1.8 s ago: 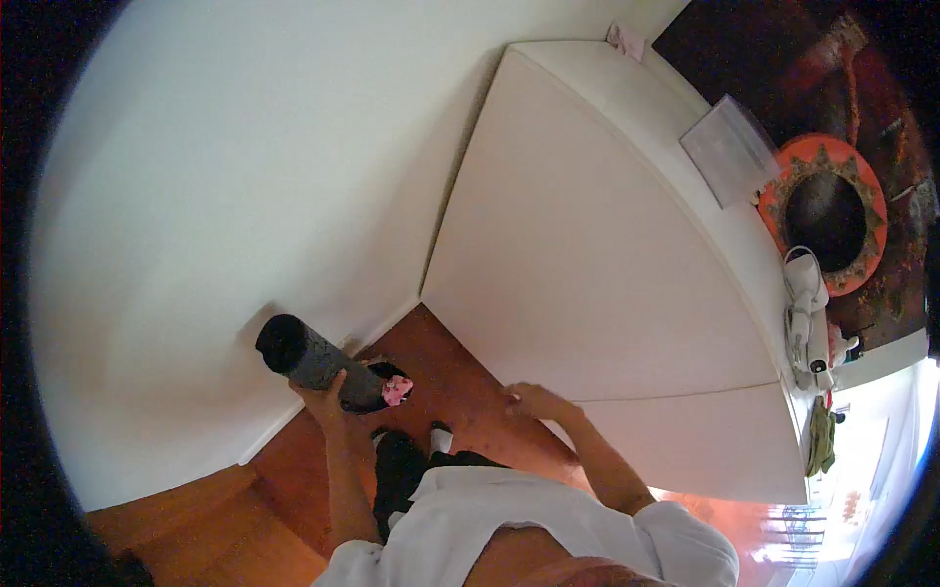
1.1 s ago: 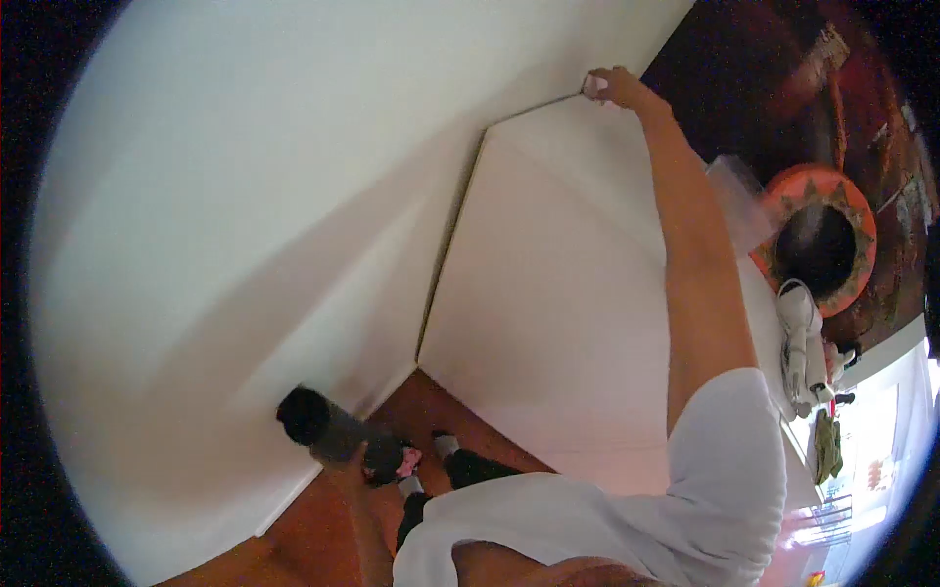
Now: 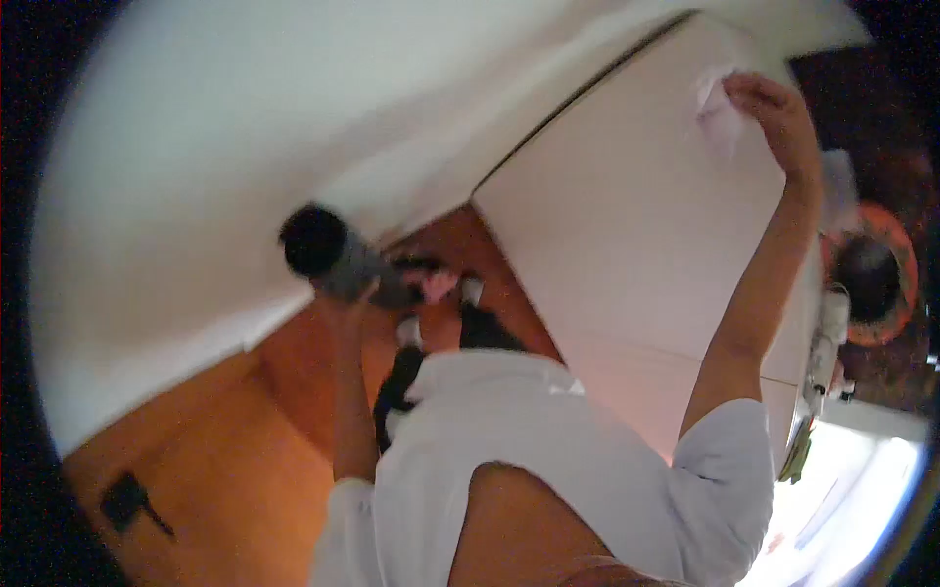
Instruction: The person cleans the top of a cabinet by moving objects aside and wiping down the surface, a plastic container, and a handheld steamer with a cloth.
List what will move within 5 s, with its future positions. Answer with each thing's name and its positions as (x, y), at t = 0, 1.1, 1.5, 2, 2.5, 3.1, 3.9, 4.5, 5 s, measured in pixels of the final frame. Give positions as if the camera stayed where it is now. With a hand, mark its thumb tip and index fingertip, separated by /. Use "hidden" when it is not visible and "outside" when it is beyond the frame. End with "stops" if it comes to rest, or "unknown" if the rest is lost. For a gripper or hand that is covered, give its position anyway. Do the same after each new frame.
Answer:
long dark grey box: (342, 264) (384, 240) (394, 232) (407, 224) (413, 231) (412, 244) (569, 329) stops
crumpled pale pink tissue: (720, 110) (421, 248) hidden hidden hidden hidden hidden hidden hidden
large yellow-green cloth: (797, 452) (797, 452) (797, 452) (797, 452) (797, 452) (797, 452) (805, 460) (757, 435) (742, 393)
left hand: (377, 288)/(328, 264) (407, 264)/(372, 249) (412, 253)/(382, 242) (424, 242)/(383, 231) (426, 237)/(382, 218) (399, 262)/(374, 232) (592, 342)/(595, 312) (725, 408)/(732, 387) (776, 388)/(770, 371)
right hand: (737, 96)/(724, 80) (532, 311)/(531, 307) (551, 312)/(547, 303) (555, 303)/(550, 295) (576, 318)/(572, 313) (676, 367)/(682, 354) (812, 475)/(820, 471) (794, 453)/(801, 447) (747, 407)/(760, 394)

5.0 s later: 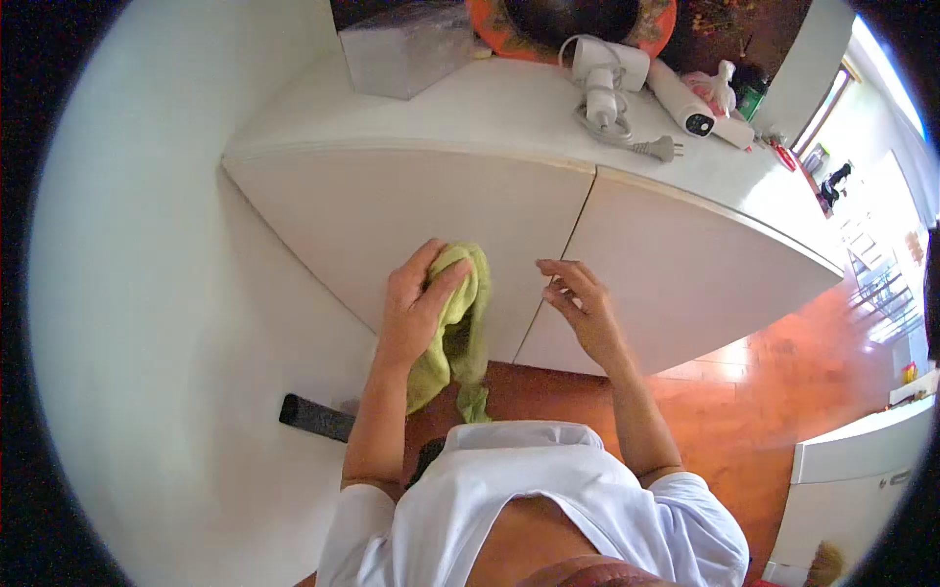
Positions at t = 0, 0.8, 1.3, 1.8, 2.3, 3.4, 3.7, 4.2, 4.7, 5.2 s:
large yellow-green cloth: (452, 316) (475, 350) (441, 348) (432, 352) (433, 371) (378, 358) (415, 326) (337, 378) (351, 408) (249, 303)
left hand: (460, 265)/(451, 257) (373, 306)/(405, 300) (375, 344)/(382, 337) (347, 365)/(327, 344) (349, 383)/(347, 367) (351, 304)/(351, 301) (357, 298)/(359, 295) (332, 344)/(336, 341) (353, 388)/(358, 377) (141, 253)/(144, 242)
right hand: (546, 295)/(545, 263) (528, 288)/(526, 268) (514, 331)/(501, 331) (518, 322)/(519, 292) (509, 335)/(500, 314) (605, 519)/(599, 520) (575, 533)/(574, 530) (513, 566)/(514, 563) (422, 425)/(415, 390) (374, 298)/(368, 271)

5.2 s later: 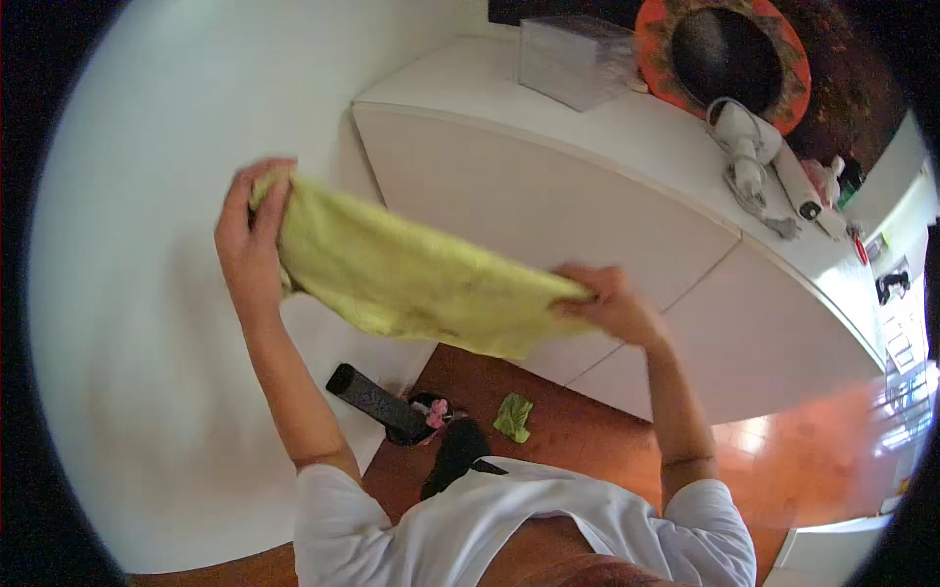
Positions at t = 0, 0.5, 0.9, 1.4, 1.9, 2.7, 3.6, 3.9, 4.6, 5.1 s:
large yellow-green cloth: (419, 279) (397, 16) (437, 83) (451, 73) (453, 72) (453, 72) (456, 79) (461, 84) (466, 83) (458, 78)
clear plastic container: (577, 62) (577, 62) (577, 62) (577, 62) (577, 62) (712, 128) stops
white remote control: hidden hidden hidden hidden hidden (586, 47) (609, 66) (589, 68) (570, 29) (868, 246)
left hand: (281, 175)/(285, 163) (348, 25)/(346, 23) (434, 91)/(441, 77) (435, 76)/(443, 77) (528, 12)/(543, 25) (678, 68)/(676, 73) (463, 77)/(452, 64) (462, 79)/(455, 62) (479, 71)/(482, 38) (716, 159)/(736, 81)
right hand: (551, 309)/(544, 279) (449, 23)/(449, 10) (437, 107)/(445, 84) (444, 84)/(451, 70) (594, 29)/(625, 27) (747, 132)/(771, 116) (596, 74)/(622, 69) (581, 73)/(609, 67) (574, 66)/(598, 31) (857, 261)/(880, 242)

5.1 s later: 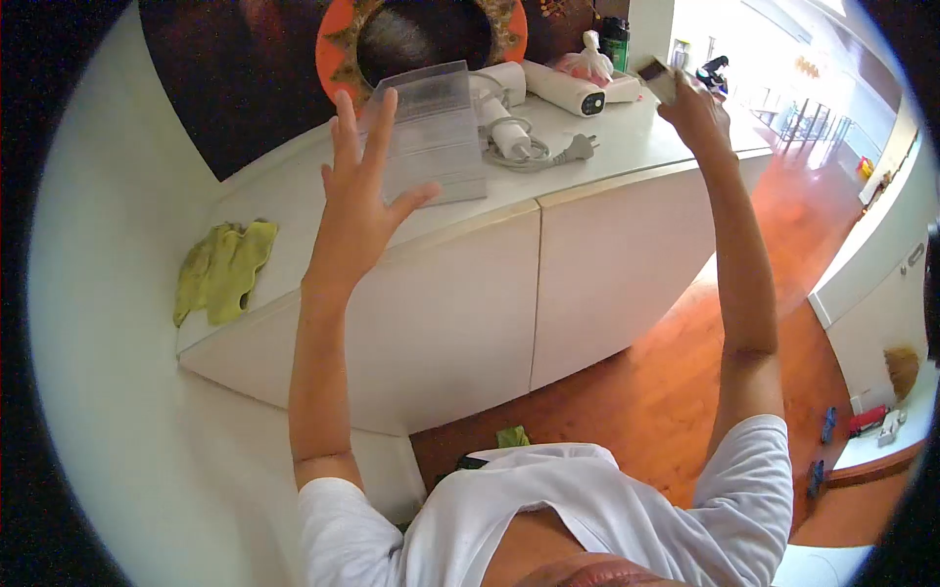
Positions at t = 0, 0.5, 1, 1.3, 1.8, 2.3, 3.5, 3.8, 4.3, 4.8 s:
large yellow-green cloth: (225, 270) (225, 270) (225, 270) (225, 270) (225, 270) (225, 270) (236, 203) (259, 184) (301, 176) (276, 297)
clear plastic container: (426, 136) (430, 134) (409, 148) (410, 151) (468, 131) (484, 126) stops
white remote control: (664, 85) (662, 105) (658, 100) (656, 118) stops
left hand: (434, 184)/(390, 94) (439, 153)/(410, 109) (397, 155)/(343, 109) (378, 158)/(345, 151) (447, 138)/(398, 121) (336, 182)/(297, 139) (232, 214)/(234, 212) (257, 194)/(263, 185) (298, 192)/(300, 186) (268, 327)/(262, 305)
right hand: (664, 108)/(674, 69) (665, 120)/(672, 103) (638, 103)/(656, 92) (515, 126)/(511, 89) (548, 142)/(535, 105) (547, 78)/(533, 24) (230, 218)/(233, 209) (263, 188)/(264, 180) (322, 190)/(325, 183) (316, 303)/(300, 286)

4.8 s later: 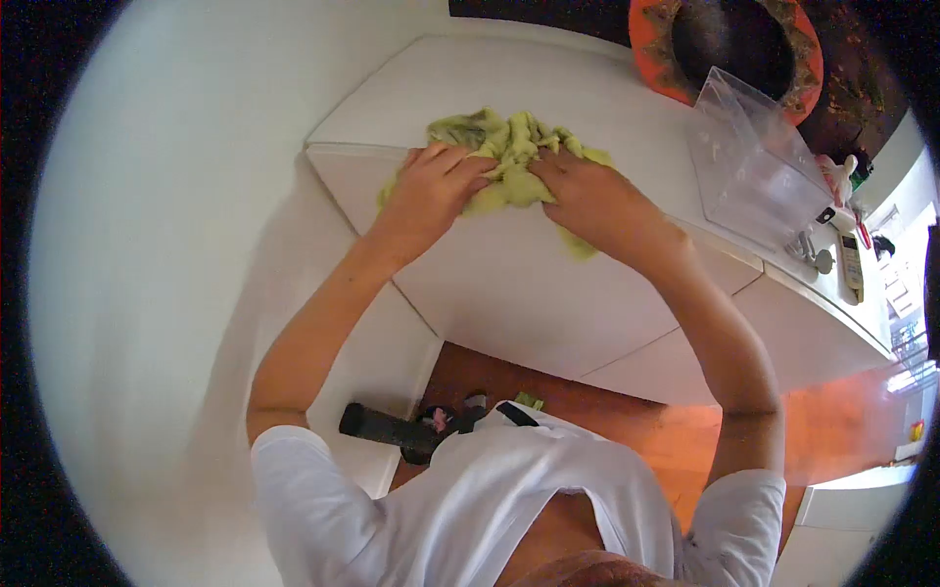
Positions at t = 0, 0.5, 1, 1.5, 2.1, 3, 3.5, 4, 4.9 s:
large yellow-green cloth: (508, 161) (514, 97) (502, 107) (482, 56) (439, 88) (557, 64) (590, 141) (403, 119) (428, 109)
left hand: (476, 184)/(486, 158) (490, 20)/(490, 34) (482, 136)/(491, 107) (473, 56)/(474, 52) (422, 89)/(425, 78) (543, 64)/(544, 65) (554, 155)/(569, 136) (357, 140)/(363, 121) (407, 126)/(411, 99)
right hand: (553, 200)/(542, 171) (576, 57)/(588, 65) (525, 137)/(514, 107) (483, 61)/(488, 44) (440, 96)/(440, 81) (554, 70)/(558, 57) (598, 166)/(607, 130) (395, 147)/(404, 134) (433, 131)/(430, 94)

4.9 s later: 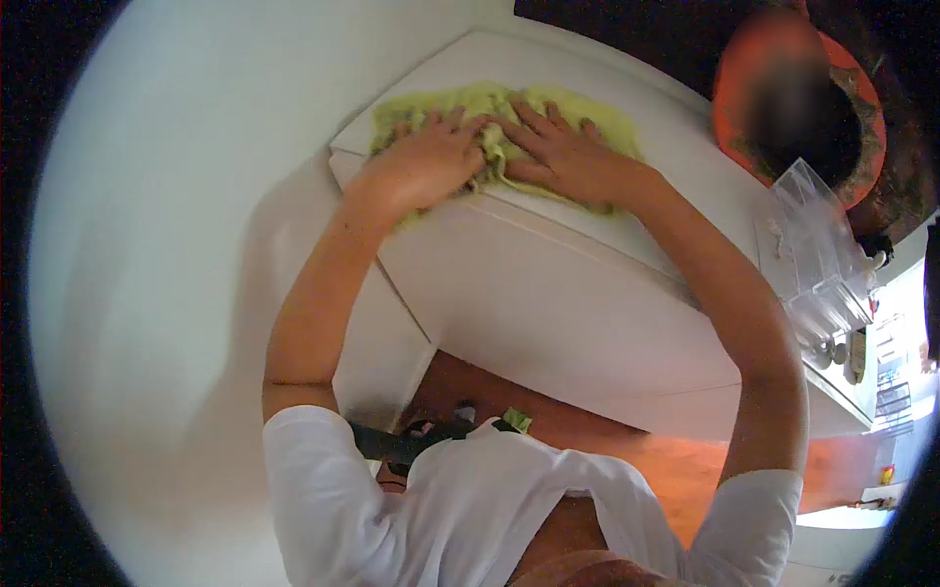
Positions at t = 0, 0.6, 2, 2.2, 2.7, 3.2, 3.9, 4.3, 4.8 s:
large yellow-green cloth: (496, 139) (505, 51) (580, 211) (456, 161) (608, 240) (585, 222) (656, 166) (643, 141) (652, 94)
left hand: (469, 157)/(475, 121) (500, 57)/(492, 59) (540, 245)/(549, 216) (403, 173)/(408, 147) (572, 256)/(589, 224) (533, 231)/(549, 194) (632, 167)/(636, 143) (626, 143)/(622, 127) (646, 96)/(641, 84)
right hand: (507, 175)/(502, 120) (502, 60)/(504, 43) (579, 255)/(591, 207) (450, 206)/(461, 164) (616, 276)/(611, 233) (568, 277)/(589, 211) (653, 189)/(662, 174) (645, 168)/(645, 153) (655, 110)/(658, 110)

